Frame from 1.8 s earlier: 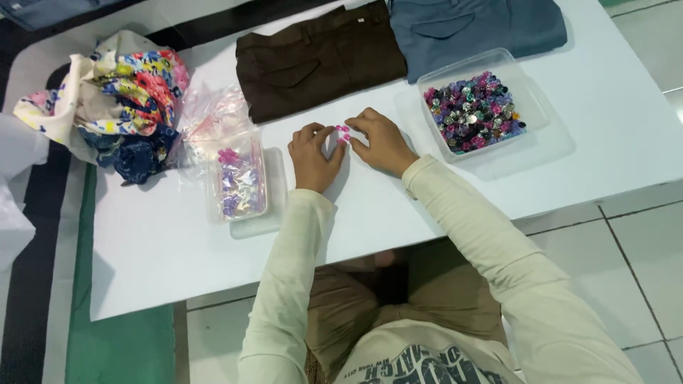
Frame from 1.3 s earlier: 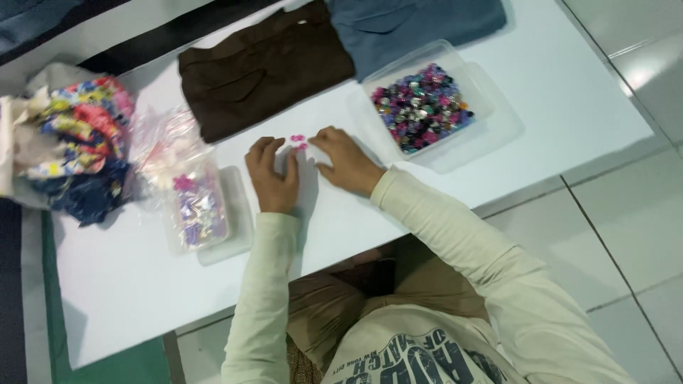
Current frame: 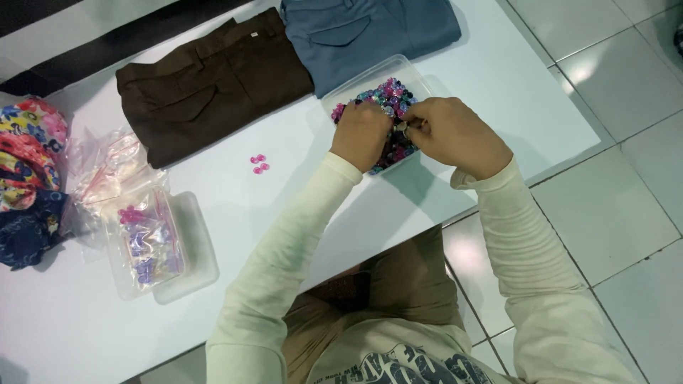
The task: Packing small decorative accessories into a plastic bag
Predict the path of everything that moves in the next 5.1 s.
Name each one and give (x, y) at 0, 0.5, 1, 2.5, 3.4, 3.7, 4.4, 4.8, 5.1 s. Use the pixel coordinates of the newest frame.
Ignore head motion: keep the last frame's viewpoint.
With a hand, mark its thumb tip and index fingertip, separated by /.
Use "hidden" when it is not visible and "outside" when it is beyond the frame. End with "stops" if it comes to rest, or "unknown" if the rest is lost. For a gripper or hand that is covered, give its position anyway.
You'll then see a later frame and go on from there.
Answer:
left hand: (379, 131)/(377, 132) (362, 123)/(367, 117) (362, 129)/(364, 121) (358, 114)/(365, 102) (253, 186)/(250, 182) (258, 183)/(256, 180) (252, 178)/(252, 172) (258, 185)/(254, 177) (254, 181)/(257, 176)
right hand: (409, 128)/(404, 126) (383, 138)/(374, 120) (388, 105)/(385, 93) (382, 118)/(375, 108) (266, 180)/(261, 175) (264, 177)/(261, 172) stops

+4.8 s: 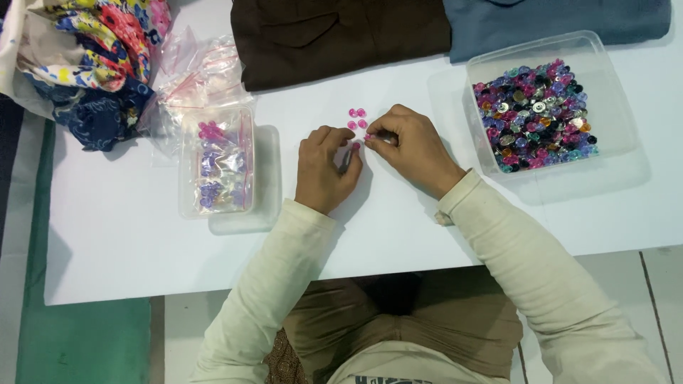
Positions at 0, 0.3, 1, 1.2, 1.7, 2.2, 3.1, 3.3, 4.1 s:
left hand: (356, 149)/(354, 138) (350, 143)/(356, 138) (340, 137)/(343, 120) (343, 139)/(348, 121) (346, 141)/(350, 132) (368, 164)/(377, 157) (490, 93)/(491, 93) (546, 112)/(569, 104) (491, 132)/(490, 127)
right hand: (371, 139)/(369, 135) (368, 139)/(368, 134) (373, 133)/(371, 125) (379, 130)/(370, 121) (370, 136)/(370, 125) (385, 159)/(385, 152) (585, 129)/(575, 124) (599, 118)/(583, 126) (570, 93)/(552, 92)

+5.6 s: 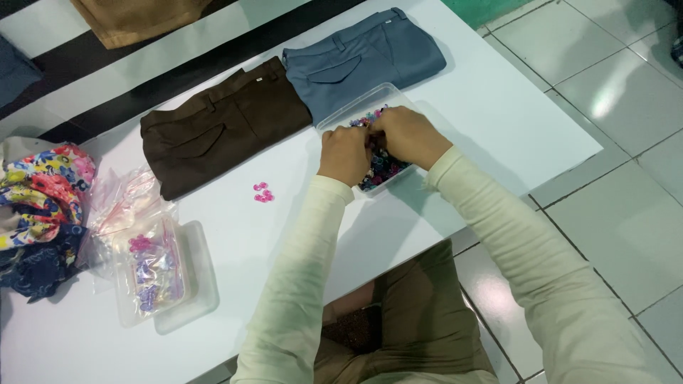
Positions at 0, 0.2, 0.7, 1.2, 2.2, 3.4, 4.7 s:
pink button: hidden hidden (299, 170) (259, 209) (264, 205) stops
pink button: hidden hidden (356, 121) (323, 152) (272, 200) stops
left hand: (366, 148)/(364, 145) (365, 139)/(366, 136) (298, 174)/(294, 167) (259, 213)/(252, 209) (258, 212)/(257, 207) (250, 212)/(250, 196) (92, 245)/(83, 239)
right hand: (390, 135)/(372, 135) (384, 123)/(379, 121) (352, 122)/(342, 115) (260, 209)/(259, 207) (272, 201)/(265, 197) (270, 194)/(261, 188) (275, 196)/(268, 189)

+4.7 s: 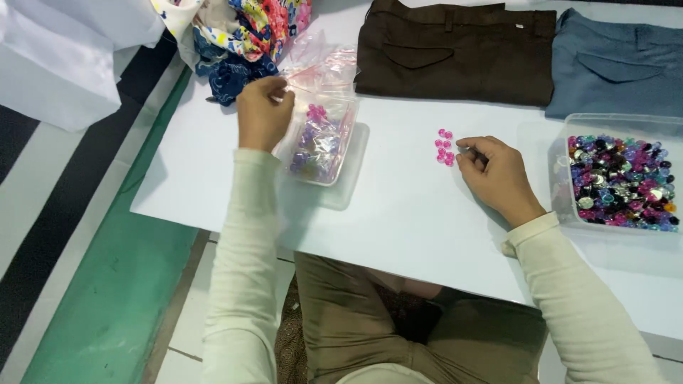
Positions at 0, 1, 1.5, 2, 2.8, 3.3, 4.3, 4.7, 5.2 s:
small clear zip bag: hidden (272, 86) (457, 85) (458, 91) (448, 91) (458, 93) (449, 89) (423, 89) (434, 102)
left hand: (290, 93)/(286, 84) (263, 87)/(265, 83) (438, 71)/(443, 77) (473, 104)/(466, 99) (464, 110)/(459, 115) (462, 115)/(468, 112) (453, 123)/(446, 131) (428, 104)/(422, 115) (429, 107)/(425, 117)
right hand: (462, 159)/(459, 149) (465, 161)/(460, 153) (464, 111)/(469, 88) (471, 103)/(467, 91) (459, 123)/(464, 100) (471, 118)/(474, 100) (474, 107)/(471, 104) (453, 119)/(443, 106) (444, 118)/(442, 128)

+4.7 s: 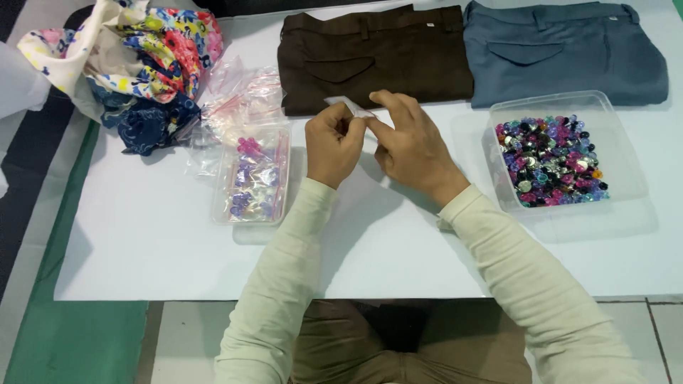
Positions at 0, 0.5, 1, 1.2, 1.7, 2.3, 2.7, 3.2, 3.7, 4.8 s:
small clear zip bag: (347, 108) (360, 119) (367, 126) (379, 116) (380, 129) (376, 130) (351, 119) (358, 122) (368, 120) (372, 127)
pink button: (387, 143) (387, 143) (387, 143) (387, 143) (387, 143) (387, 143) (387, 143) (392, 131) (398, 102) hidden
pink button: (387, 152) (387, 152) (387, 152) (387, 152) (387, 152) (387, 152) (387, 152) (387, 152) (387, 152) (406, 107)
left hand: (356, 122)/(353, 134) (358, 123)/(356, 135) (366, 127)/(361, 137) (386, 145)/(386, 106) (393, 143)/(388, 111) (390, 137)/(383, 112) (366, 125)/(354, 100) (375, 130)/(362, 98) (387, 129)/(374, 97) (388, 136)/(376, 104)
right hand: (383, 132)/(370, 122) (373, 135)/(374, 145) (383, 154)/(370, 145) (403, 148)/(381, 122) (401, 145)/(385, 129) (397, 140)/(383, 121) (403, 143)/(375, 137) (394, 136)/(387, 131) (400, 103)/(393, 96) (406, 111)/(398, 100)

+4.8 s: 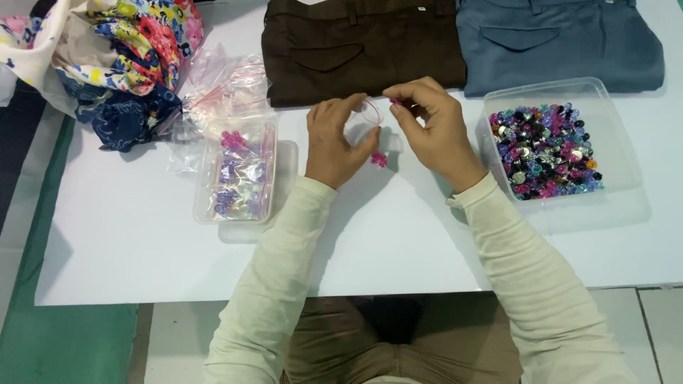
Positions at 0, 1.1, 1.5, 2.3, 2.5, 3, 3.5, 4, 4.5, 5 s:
small clear zip bag: (361, 121) (349, 118) (366, 122) (351, 116) (357, 117) (370, 124) (370, 126) (373, 118) stops
pink button: (382, 158) (382, 160) (393, 105) hidden hidden hidden hidden hidden hidden hidden
pink button: (375, 161) (375, 161) (375, 161) (376, 156) (401, 108) hidden hidden hidden hidden hidden
left hand: (378, 130)/(364, 96) (370, 118)/(352, 91) (387, 131)/(374, 98) (370, 119)/(353, 88) (376, 123)/(358, 91) (387, 133)/(380, 97) (375, 125)/(386, 112) (365, 128)/(371, 119) (372, 126)/(375, 125) (376, 126)/(378, 115)
right hand: (395, 105)/(387, 92) (386, 159)/(379, 155) (392, 107)/(390, 95) (380, 157)/(376, 156) (399, 113)/(396, 102) (409, 133)/(388, 119) (389, 122)/(384, 119) (415, 112)/(412, 111) (421, 119)/(411, 105) (387, 119)/(382, 85)

